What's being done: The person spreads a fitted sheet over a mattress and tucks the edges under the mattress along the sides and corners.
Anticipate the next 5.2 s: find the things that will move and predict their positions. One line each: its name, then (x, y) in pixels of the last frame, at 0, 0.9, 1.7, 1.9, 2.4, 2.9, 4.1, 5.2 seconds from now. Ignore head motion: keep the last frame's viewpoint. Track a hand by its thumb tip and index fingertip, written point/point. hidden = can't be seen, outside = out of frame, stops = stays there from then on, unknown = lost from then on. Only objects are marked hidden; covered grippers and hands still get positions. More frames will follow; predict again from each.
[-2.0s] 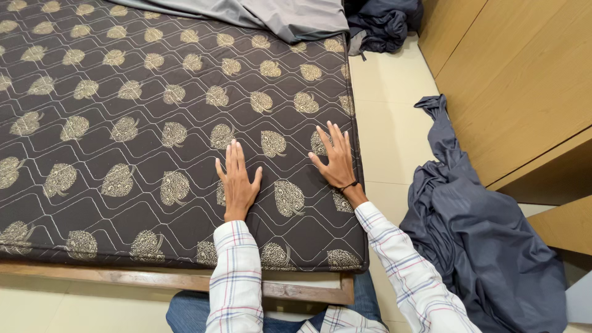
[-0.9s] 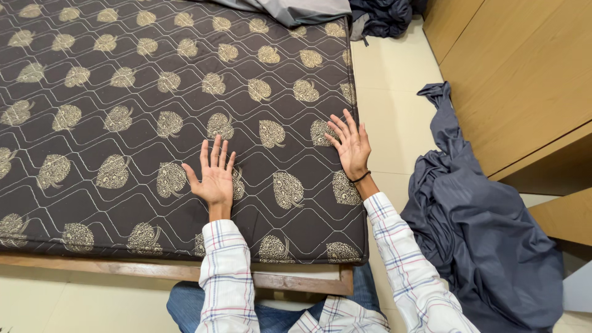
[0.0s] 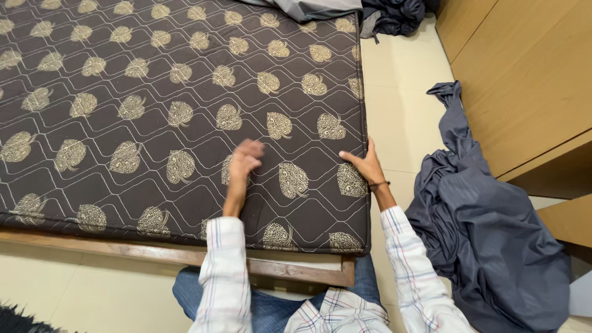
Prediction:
grey fitted sheet: (313, 7) (313, 7) (313, 7) (313, 7) (313, 7) (313, 7) outside outside
dark leaf-patterned mattress: (180, 120) (203, 115) (199, 106) (192, 110) stops
left hand: (251, 155)/(257, 143) (331, 248)/(339, 223) (333, 253)/(340, 228) (338, 208)/(328, 193) (323, 137)/(310, 107) (319, 84)/(302, 64) (309, 77)/(293, 62) (327, 9)/(338, 5)
right hand: (342, 154)/(360, 135) (358, 168)/(355, 172) (365, 173)/(363, 176) (360, 167)/(375, 150) (324, 114)/(326, 90) (309, 54)/(309, 34) (319, 36)/(314, 19) outside

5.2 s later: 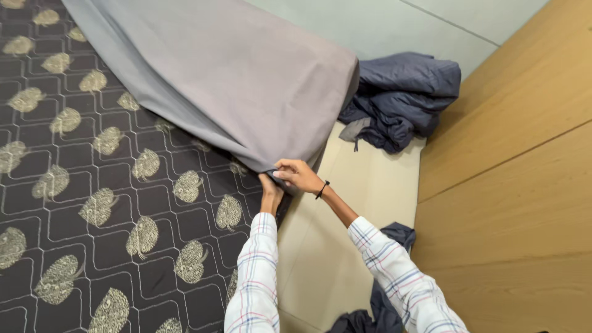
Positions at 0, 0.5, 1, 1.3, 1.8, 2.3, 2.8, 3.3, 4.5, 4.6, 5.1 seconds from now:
grey fitted sheet: (236, 74) (243, 89) (231, 100) (218, 111) (145, 117) (177, 107) (172, 115) (174, 137) (152, 130) (149, 128) (152, 132)
left hand: (267, 161)/(285, 157) (273, 193)/(268, 189) (205, 182)/(210, 173) (160, 196)/(168, 185) outside (223, 223)/(241, 222) (129, 196)/(137, 194) (3, 272)/(4, 255) (175, 243)/(142, 229) (218, 264)/(207, 231) (222, 285)/(224, 283)
right hand: (277, 171)/(278, 174) (282, 215)/(279, 214) (325, 183)/(318, 178) (314, 204)/(312, 197) (342, 212)/(327, 207) (268, 210)/(253, 209) (357, 177)/(346, 168) (276, 270)/(259, 266) (286, 190)/(273, 189) (282, 216)/(269, 217) (289, 211)/(278, 209)

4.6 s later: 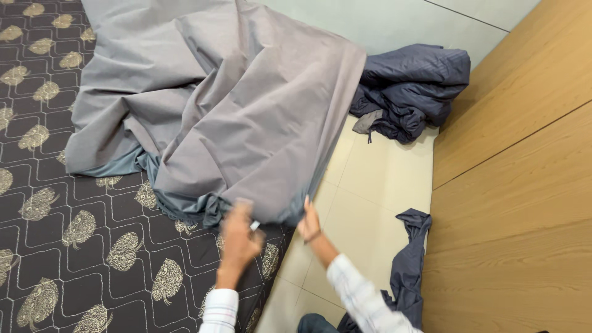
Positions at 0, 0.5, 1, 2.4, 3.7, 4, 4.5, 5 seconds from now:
grey fitted sheet: (217, 109) (217, 111) (219, 118) (224, 131) (218, 142) (221, 149) (212, 158) (188, 171)
left hand: (258, 231)/(249, 201) (260, 252)/(262, 250) (211, 248)/(213, 239) (205, 255)/(206, 245) (187, 294)/(184, 276) (238, 272)/(234, 249) (177, 321)/(169, 307) outside/(194, 317)
right hand: (308, 194)/(296, 195) (313, 191)/(303, 190) (311, 194)/(301, 192) (274, 218)/(259, 208) (265, 230)/(256, 225) (262, 236)/(249, 222) (242, 287)/(227, 279) (204, 332)/(188, 313)

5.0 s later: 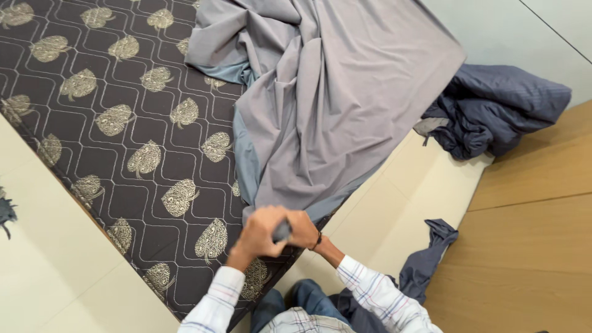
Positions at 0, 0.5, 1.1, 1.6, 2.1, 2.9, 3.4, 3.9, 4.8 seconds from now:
grey fitted sheet: (319, 93) (334, 98) (322, 99) (308, 96) (298, 105) (272, 188) (240, 253) (240, 253) (226, 253)
left hand: (280, 236)/(282, 215) (265, 151)/(268, 147) (160, 199)/(169, 189) (234, 200)/(236, 201) (211, 216)/(215, 202) (196, 258)/(203, 255) (150, 310)/(158, 288) (190, 303)/(196, 294) (121, 303)/(122, 288)
right hand: (282, 232)/(275, 211) (302, 227)/(301, 210) (289, 213)/(279, 200) (280, 194)/(288, 173) (273, 221)/(260, 208) (223, 303)/(221, 291) outside outside outside

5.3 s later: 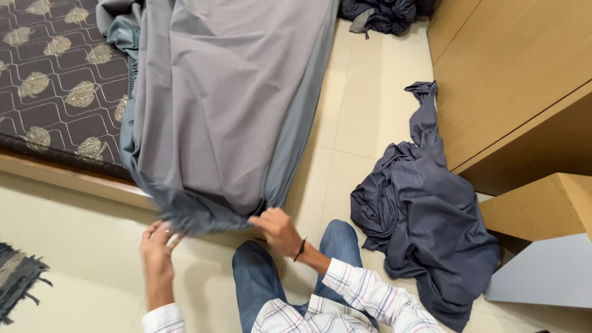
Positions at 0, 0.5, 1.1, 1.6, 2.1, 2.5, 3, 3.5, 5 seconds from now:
grey fitted sheet: (222, 106) (225, 108) (229, 113) (232, 114) (232, 116) (233, 114) (224, 118) (229, 108) (234, 107)
left hand: (164, 224)/(161, 219) (272, 187)/(268, 185) (263, 188)/(259, 181) (258, 202)/(256, 197) (261, 227)/(265, 215) (218, 229)/(222, 223) (281, 230)/(288, 213) (258, 217)/(259, 203) (264, 170)/(258, 167)
right hand: (263, 226)/(254, 221) (284, 225)/(277, 218) (282, 238)/(278, 231) (284, 230)/(282, 229) (283, 220)/(283, 213) (293, 203)/(293, 199) (292, 190)/(291, 183) (295, 188)/(295, 190) (285, 189)/(290, 200)

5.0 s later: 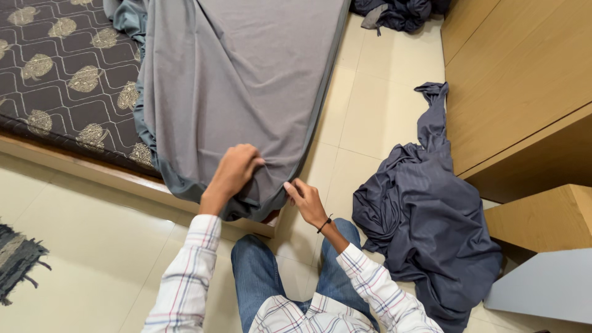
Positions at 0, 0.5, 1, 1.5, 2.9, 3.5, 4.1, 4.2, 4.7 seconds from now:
grey fitted sheet: (236, 97) (235, 88) (233, 50) (225, 18) outside outside outside outside outside
left hand: (264, 164)/(259, 161) (285, 142)/(272, 140) (288, 109)/(271, 105) (290, 82)/(284, 76) (247, 94)/(225, 96) outside outside outside outside
right hand: (285, 185)/(290, 196) (306, 118)/(310, 132) (317, 78)/(323, 91) (312, 74)/(324, 87) outside outside outside outside outside

